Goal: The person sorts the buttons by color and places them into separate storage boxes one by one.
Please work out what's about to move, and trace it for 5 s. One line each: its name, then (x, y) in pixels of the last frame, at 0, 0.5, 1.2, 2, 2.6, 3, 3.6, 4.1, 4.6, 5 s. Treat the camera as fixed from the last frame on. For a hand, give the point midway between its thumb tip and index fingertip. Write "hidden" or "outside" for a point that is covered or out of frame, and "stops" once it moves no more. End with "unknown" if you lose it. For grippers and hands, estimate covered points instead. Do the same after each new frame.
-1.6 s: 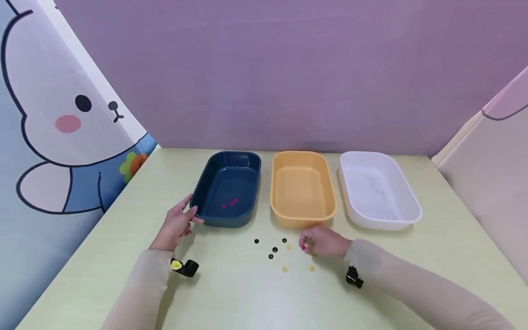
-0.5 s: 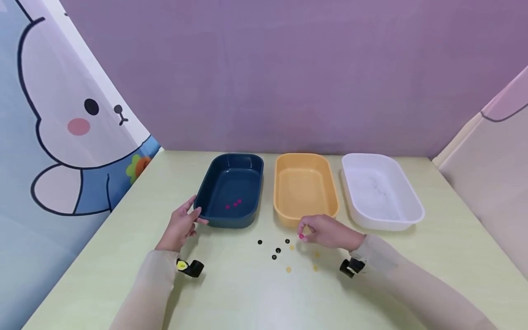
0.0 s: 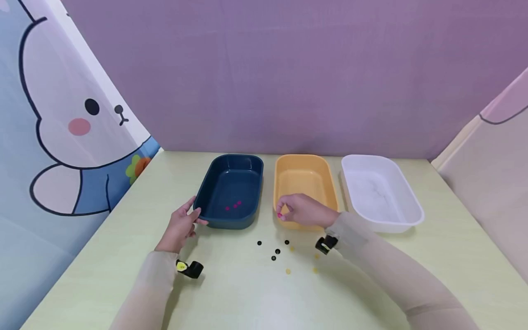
pink button: (280, 215) (264, 202) (252, 194) (244, 191) (230, 188) (228, 187) (231, 201) stops
right hand: (278, 219) (262, 206) (249, 196) (243, 192) (228, 188) (227, 188) (232, 188) (272, 209) (311, 223) (328, 225)

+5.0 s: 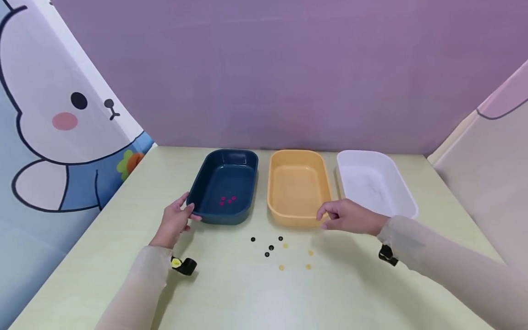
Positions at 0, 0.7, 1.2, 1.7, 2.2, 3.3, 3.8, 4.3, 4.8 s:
black button: (266, 255) (266, 255) (266, 255) (266, 255) (266, 255) (268, 255) (271, 252) (280, 248) (289, 199)
right hand: (318, 226) (308, 246) (296, 255) (269, 254) (267, 258) (267, 259) (271, 256) (280, 247) (289, 200)

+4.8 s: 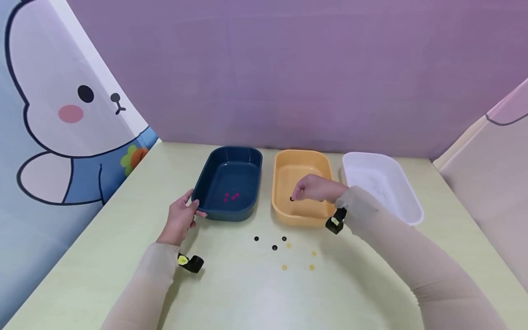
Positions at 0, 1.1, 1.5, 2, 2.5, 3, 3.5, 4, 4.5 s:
black button: (292, 199) (290, 167) (290, 173) (289, 179) (288, 184) stops
right hand: (292, 200) (295, 168) (295, 173) unknown

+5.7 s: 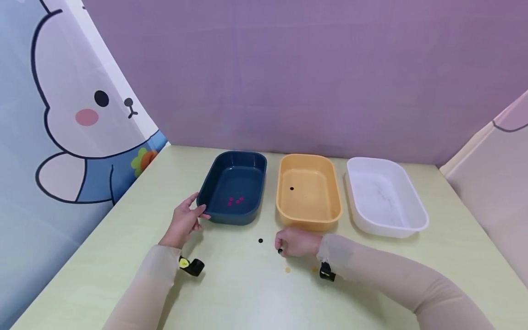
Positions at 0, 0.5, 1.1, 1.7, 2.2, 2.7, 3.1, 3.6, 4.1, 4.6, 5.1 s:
black button: (280, 250) (280, 250) (282, 250) (287, 256) (306, 252) (331, 244) (322, 215) (313, 185) (317, 178) (305, 174) (301, 178)
right hand: (278, 256) (278, 255) (280, 256) (288, 260) (307, 257) (330, 250) (323, 220) (314, 190) (317, 183) (308, 178) (304, 181)

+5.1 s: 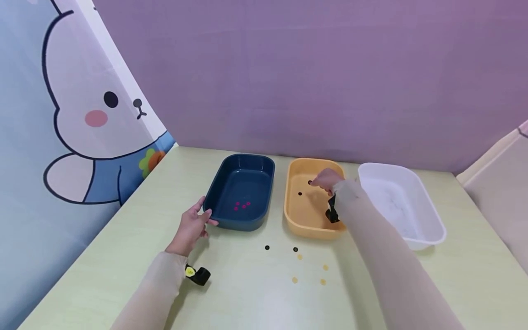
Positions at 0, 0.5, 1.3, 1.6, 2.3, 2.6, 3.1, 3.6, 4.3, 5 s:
black button: (310, 182) (309, 191) (309, 195) stops
black button: (295, 249) (295, 249) (295, 249) (295, 249) (295, 249) (295, 249) (295, 249) (295, 250) (296, 255) (308, 257)
right hand: (313, 186) (314, 191) (313, 196) (313, 196) (291, 218) (293, 242) (294, 252) (295, 252) (294, 258) (310, 259)

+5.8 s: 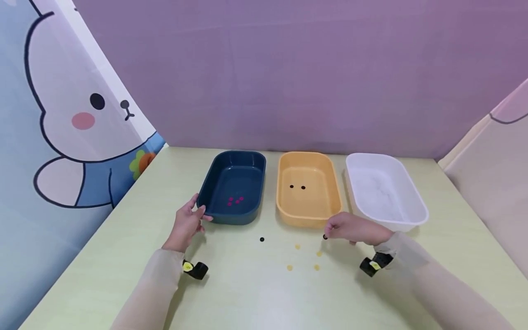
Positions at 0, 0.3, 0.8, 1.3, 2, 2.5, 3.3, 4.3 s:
black button: (325, 237) (322, 210) (312, 176) (312, 182) (309, 187) stops
right hand: (326, 237) (322, 211) (315, 180) (316, 180) (313, 183) unknown

